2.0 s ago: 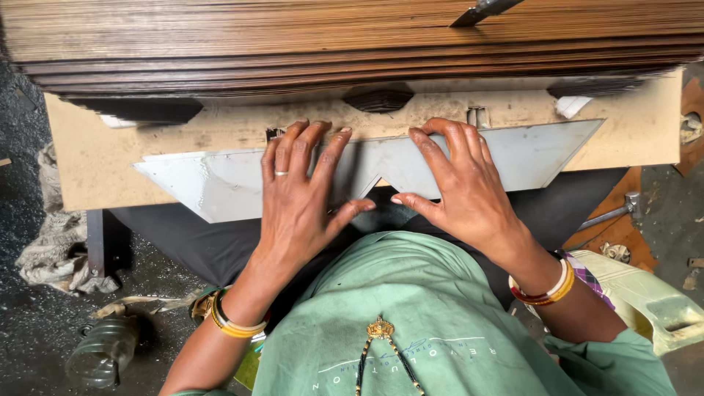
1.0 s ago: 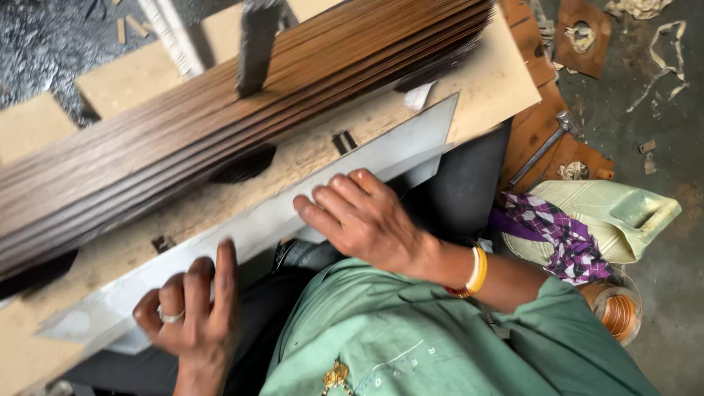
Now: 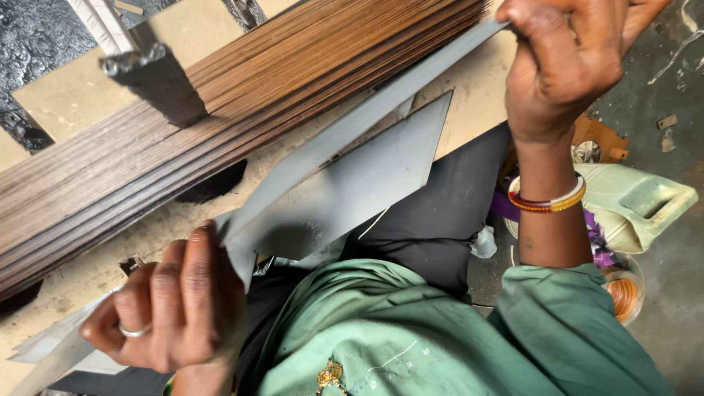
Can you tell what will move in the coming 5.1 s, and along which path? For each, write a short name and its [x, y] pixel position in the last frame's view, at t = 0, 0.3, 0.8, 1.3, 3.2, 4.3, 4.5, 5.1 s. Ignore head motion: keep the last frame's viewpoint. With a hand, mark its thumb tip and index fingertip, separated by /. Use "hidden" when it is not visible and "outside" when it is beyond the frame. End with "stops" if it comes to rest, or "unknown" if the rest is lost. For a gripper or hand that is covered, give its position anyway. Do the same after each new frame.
grey notched metal sheet: [259, 200] [260, 215] [244, 206] [254, 201] [179, 197] [210, 185] [207, 179] hidden
left hand: [205, 236]/[197, 227] [208, 249]/[200, 243] [193, 245]/[194, 230] [205, 226]/[204, 205] [182, 199]/[163, 198] [49, 277]/[54, 281] [45, 270]/[52, 279] [274, 271]/[211, 227]
right hand: [517, 13]/[503, 21] [531, 7]/[519, 12] [503, 26]/[495, 26] [518, 23]/[513, 16] unknown

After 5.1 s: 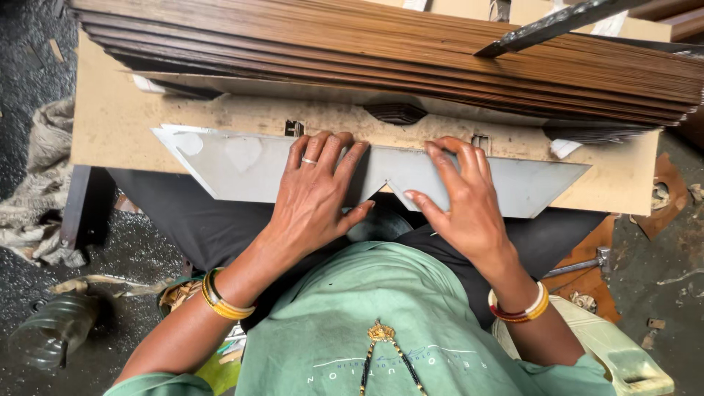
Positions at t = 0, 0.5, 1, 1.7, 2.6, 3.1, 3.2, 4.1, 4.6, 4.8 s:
grey notched metal sheet: [387, 164] [387, 164] [388, 162] [392, 164] [384, 110] [396, 107] [397, 104] [404, 103] [398, 99] [398, 102]
left hand: [369, 210]/[361, 142] [368, 203]/[359, 141] [371, 201]/[360, 138] [263, 165]/[265, 149] [73, 41]/[53, 42] [126, 69]/[108, 63] [129, 75]/[109, 61] [372, 93]/[367, 89] [189, 69]/[174, 70] [193, 68]/[190, 78]
right hand: [418, 192]/[435, 150] [403, 198]/[422, 164] [402, 201]/[418, 169] [466, 199]/[465, 184] [453, 136]/[463, 127] [464, 115]/[476, 99] [462, 113]/[475, 99] [460, 109]/[474, 109] [497, 114]/[505, 111] [503, 118]/[505, 125]

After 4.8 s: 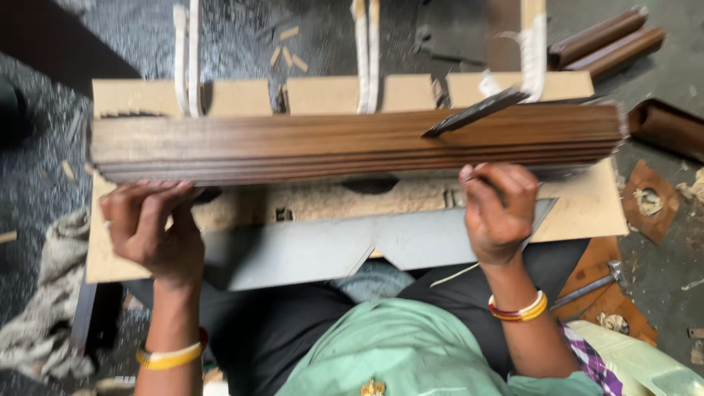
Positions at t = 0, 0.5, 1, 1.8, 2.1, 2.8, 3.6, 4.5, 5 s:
grey notched metal sheet: [374, 233] [374, 233] [374, 233] [374, 233] [376, 230] [363, 237] [408, 190] [368, 200] [380, 220]
left hand: [190, 180]/[188, 189] [219, 187]/[221, 194] [231, 187]/[226, 184] [365, 271]/[343, 217] [369, 273]/[342, 217] [351, 268]/[335, 218] [365, 195]/[365, 188] [257, 281]/[255, 253] [286, 276]/[288, 253]
right hand: [466, 173]/[468, 179] [484, 183]/[484, 190] [472, 185]/[471, 182] [395, 263]/[404, 213] [394, 262]/[403, 211] [385, 264]/[405, 222] [617, 163]/[615, 156] [523, 194]/[556, 167] [506, 200]/[528, 178]

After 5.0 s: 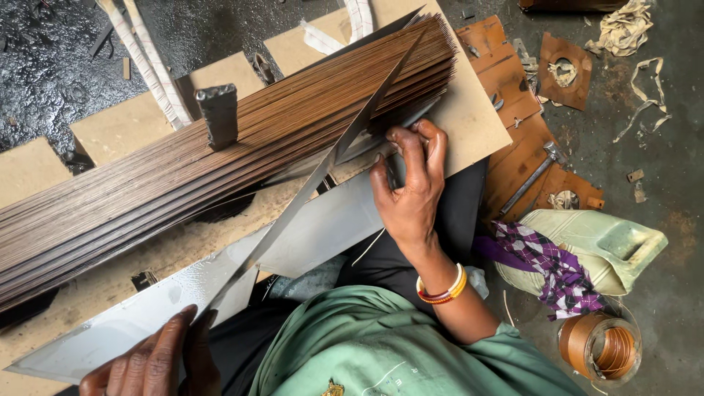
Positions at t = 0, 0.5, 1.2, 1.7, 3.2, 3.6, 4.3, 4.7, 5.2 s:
grey notched metal sheet: [280, 223] [267, 230] [254, 187] [241, 194] [230, 202] [220, 197] hidden hidden hidden
grey notched metal sheet: [277, 251] [277, 251] [277, 251] [277, 251] [277, 251] [277, 251] [264, 238] [278, 249] [224, 265]
left hand: [193, 331]/[180, 311] [212, 294]/[200, 278] [226, 206]/[215, 200] [191, 226]/[180, 220] [66, 291]/[66, 295] [60, 272]/[47, 279] [270, 287]/[215, 242] [254, 275]/[236, 263] outside
right hand: [383, 158]/[390, 128] [407, 140]/[435, 104] [482, 77]/[468, 78] [485, 75]/[478, 65] [458, 113]/[449, 118] [438, 106]/[423, 109] [304, 257]/[287, 209] [318, 248]/[327, 216] [310, 224]/[312, 219]

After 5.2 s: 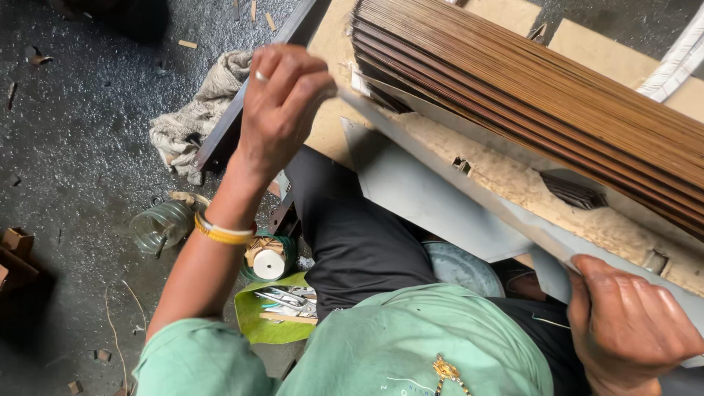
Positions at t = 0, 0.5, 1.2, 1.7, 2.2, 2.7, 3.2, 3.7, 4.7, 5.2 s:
grey notched metal sheet: [533, 228] [542, 161] [587, 184] [587, 186] [586, 186] [585, 188] hidden hidden hidden hidden
grey notched metal sheet: [512, 242] [512, 242] [512, 242] [512, 242] [512, 242] [512, 242] [512, 242] [513, 248] [647, 223] [591, 192]
left hand: [335, 84]/[331, 77] [348, 38]/[339, 38] [341, 66]/[337, 60] [387, 86]/[380, 77] [412, 93]/[406, 100] [408, 99]/[415, 103] [486, 259]/[512, 191] [464, 239]/[494, 207] [557, 198]/[557, 186] [583, 187]/[613, 169]
right hand: [584, 267]/[593, 267] [614, 243]/[623, 236] [660, 231]/[692, 235] [645, 220]/[674, 222] [669, 229]/[669, 244] [670, 233]/[659, 246] [523, 277]/[577, 236] [538, 278]/[605, 266] outside outside

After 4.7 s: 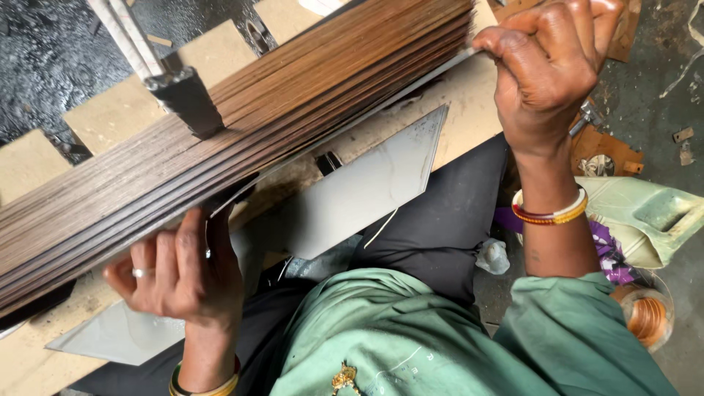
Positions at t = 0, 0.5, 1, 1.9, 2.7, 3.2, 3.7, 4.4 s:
grey notched metal sheet: [269, 168] [230, 186] [235, 179] [231, 185] hidden hidden hidden hidden
grey notched metal sheet: [269, 223] [269, 223] [269, 223] [269, 223] [269, 223] [282, 245] [243, 247] [179, 224]
left hand: [214, 220]/[200, 216] [194, 212]/[173, 194] [200, 208]/[184, 185] [109, 261]/[99, 257] [265, 281]/[196, 239] [253, 260]/[231, 249] [51, 343]/[26, 351] outside
right hand: [493, 41]/[487, 47] [476, 46]/[480, 47] [460, 45]/[467, 48] [468, 68]/[450, 75] [366, 170]/[347, 141] [327, 222]/[343, 186] [359, 187]/[355, 181] [316, 162]/[315, 153]

